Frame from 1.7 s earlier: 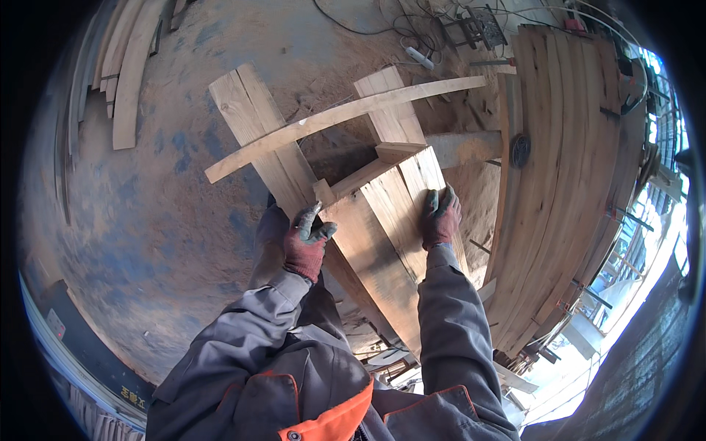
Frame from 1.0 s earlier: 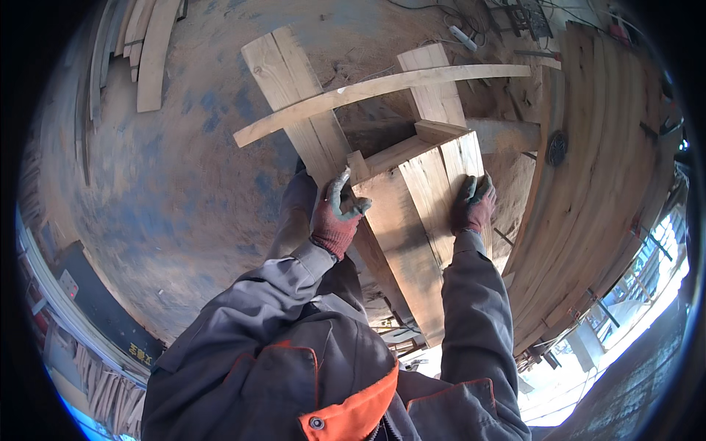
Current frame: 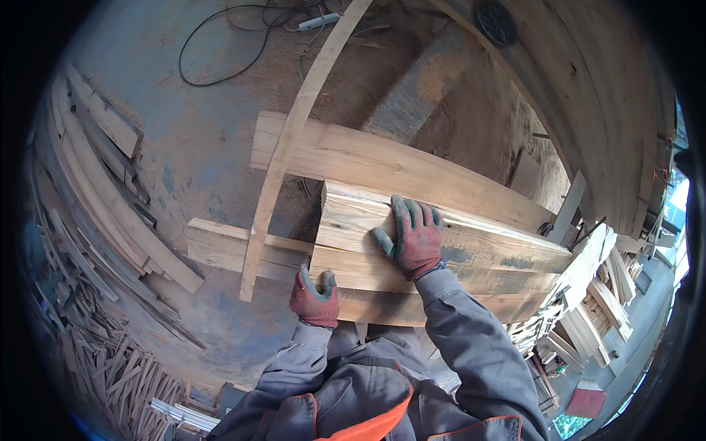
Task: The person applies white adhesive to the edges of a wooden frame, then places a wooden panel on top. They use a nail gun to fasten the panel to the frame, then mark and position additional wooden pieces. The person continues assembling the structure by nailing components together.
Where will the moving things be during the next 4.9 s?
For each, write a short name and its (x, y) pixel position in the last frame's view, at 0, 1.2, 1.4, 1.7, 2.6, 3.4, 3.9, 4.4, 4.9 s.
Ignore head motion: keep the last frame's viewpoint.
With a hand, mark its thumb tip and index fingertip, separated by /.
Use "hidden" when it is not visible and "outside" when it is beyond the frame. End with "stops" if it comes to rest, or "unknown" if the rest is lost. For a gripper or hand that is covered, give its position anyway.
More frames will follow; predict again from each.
wooden plank panel: (425, 256) (426, 236) (431, 226) (432, 223) (453, 259) stops
left hand: (332, 277)/(304, 263) (356, 293)/(334, 289) (359, 288)/(350, 285) (362, 284)/(353, 285) (274, 385)/(298, 357) (231, 408)/(229, 390) (126, 352)/(131, 335) (110, 256)/(120, 262) (65, 109)/(68, 116)
right hand: (378, 230)/(398, 198) (392, 201)/(409, 174) (392, 197)/(411, 170) (391, 194)/(409, 171) (363, 336)/(358, 319) (205, 406)/(186, 394) (124, 331)/(120, 311) (154, 224)/(172, 222) (186, 221)/(191, 230)

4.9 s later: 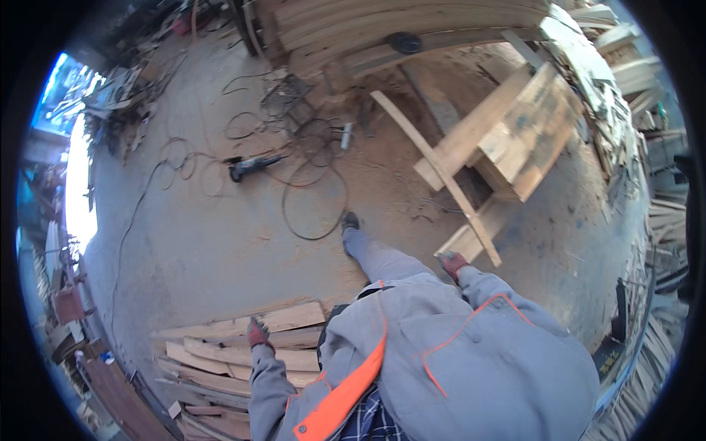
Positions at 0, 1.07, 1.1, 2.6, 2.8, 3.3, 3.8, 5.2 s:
gray pneumatic nail gun: hidden outside outside outside (169, 48) (327, 131) (409, 341) (503, 296)
orange air hose: hidden outside outside hidden hidden hidden (352, 233) (438, 199)
left hand: (251, 315)/(258, 318) outside outside (175, 20)/(172, 22) (178, 67)/(175, 71) (295, 161)/(306, 142) (404, 226)/(433, 206) (476, 164)/(500, 151)
right hand: (437, 255)/(441, 262) (390, 233)/(383, 241) (380, 235)/(374, 244) (319, 180)/(317, 185) (316, 175)/(316, 179) (316, 196)/(328, 188) (408, 335)/(405, 331) (468, 311)/(465, 310)

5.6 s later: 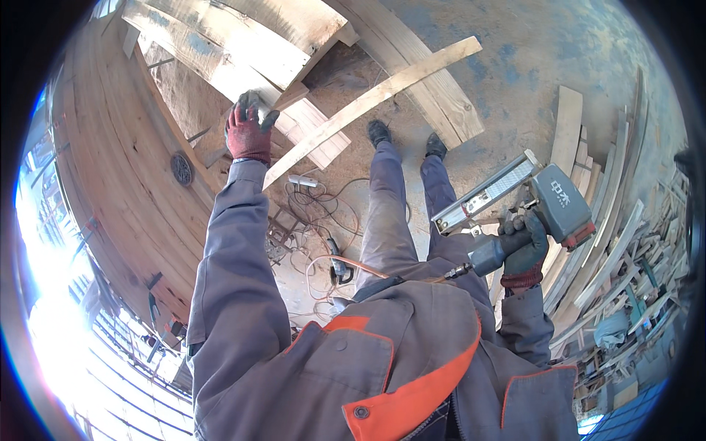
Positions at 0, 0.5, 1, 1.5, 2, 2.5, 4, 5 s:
gray pneumatic nail gun: (529, 212) (536, 160) (457, 54) (472, 109) (458, 93) (377, 46) (488, 168) (368, 142)
orange air hose: (347, 261) (360, 272) (376, 223) (311, 246) (389, 245) (371, 240) (409, 260) (355, 268)
left hand: (277, 115)/(253, 101) (283, 125)/(261, 106) (288, 115)/(276, 120) (294, 105)/(287, 109) (286, 114)/(285, 121) (282, 122)/(282, 127) (257, 118)/(265, 129) (282, 117)/(288, 117)
right hand: (531, 216)/(529, 216) (531, 176)/(528, 160) (456, 79)/(470, 61) (469, 115)/(472, 118) (451, 109)/(458, 96) (367, 58)/(375, 60) (476, 181)/(477, 177) (370, 180)/(375, 164)

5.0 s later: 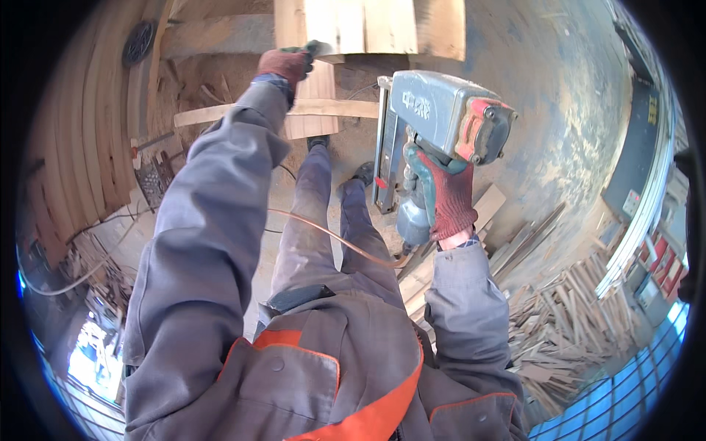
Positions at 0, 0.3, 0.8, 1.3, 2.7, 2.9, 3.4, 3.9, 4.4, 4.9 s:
gray pneumatic nail gun: (434, 130) (390, 78) (374, 64) (451, 134) hidden hidden hidden hidden hidden hidden
orange air hose: (331, 235) (315, 223) (320, 225) (318, 252) (489, 213) (487, 205) (508, 208) (524, 145) (554, 64) outside
left hand: (306, 50)/(307, 55) (325, 54)/(321, 60) (337, 63)/(332, 66) (313, 151)/(315, 144) (393, 238)/(383, 237) (401, 262)/(392, 268) (518, 280)/(511, 283) (541, 230)/(533, 237) (492, 175)/(484, 189) (550, 106)/(535, 121)
right hand: (413, 159)/(417, 149) (372, 100)/(377, 97) (353, 85)/(365, 83) (445, 128)/(439, 127) unknown

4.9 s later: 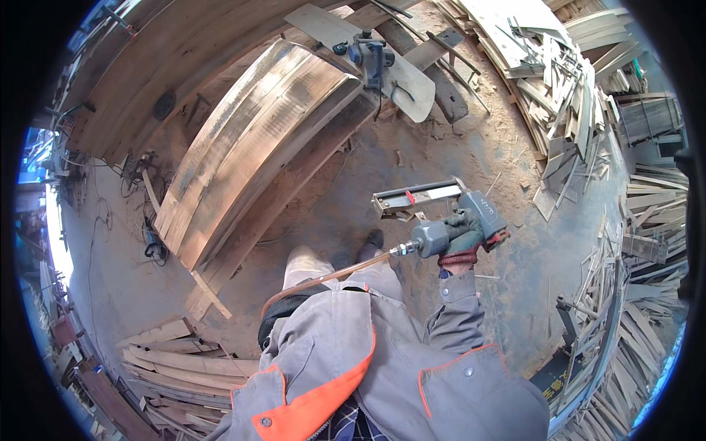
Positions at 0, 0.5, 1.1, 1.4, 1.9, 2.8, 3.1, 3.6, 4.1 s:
gray pneumatic nail gun: (452, 218) (447, 165) (421, 147) (410, 145) (377, 126) (338, 113) (317, 106) (327, 113) (330, 114)
orange air hose: (320, 280) (325, 230) hidden hidden hidden hidden hidden hidden hidden
left hand: (275, 338)/(266, 339) (229, 260)/(229, 245) (283, 67)/(261, 67) (282, 61)/(268, 67) (281, 62)/(267, 66) (263, 70)/(260, 76) stops
right hand: (468, 212)/(464, 217) (462, 157)/(458, 159) (430, 136)/(431, 140) (418, 132)/(419, 135) (381, 118)/(382, 119) (315, 105)/(317, 112) (298, 101)/(303, 112) (305, 105)/(305, 116) (306, 106)/(304, 118)

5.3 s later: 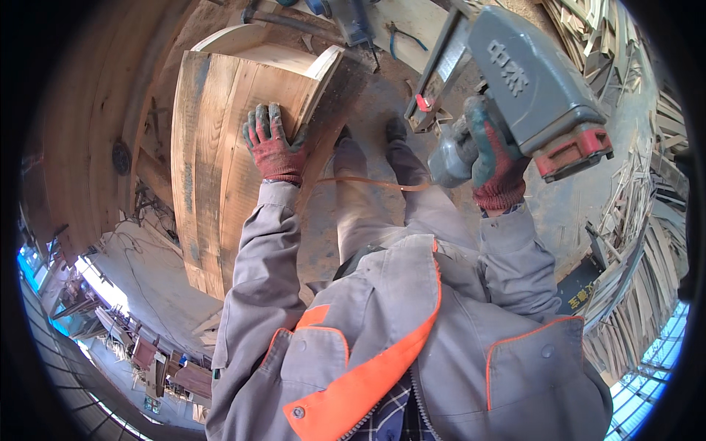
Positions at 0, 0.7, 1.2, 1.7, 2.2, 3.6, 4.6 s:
gray pneumatic nail gun: (513, 94) (440, 130) (344, 160) (346, 162) (394, 152) (432, 149) (435, 146)
orange air hose: (364, 181) (400, 193) hidden hidden hidden (381, 170) hidden
left hand: (306, 132)/(275, 104) (296, 139)/(265, 121) (292, 146)/(264, 130) (297, 143)/(267, 128) (301, 139)/(271, 121) (214, 82)/(192, 87) (220, 75)/(202, 85)
right hand: (470, 121)/(472, 113) (457, 162)/(444, 138) (361, 180)/(359, 148) (361, 181)/(357, 147) (403, 187)/(401, 153) (432, 187)/(433, 174) (427, 154)/(430, 141)

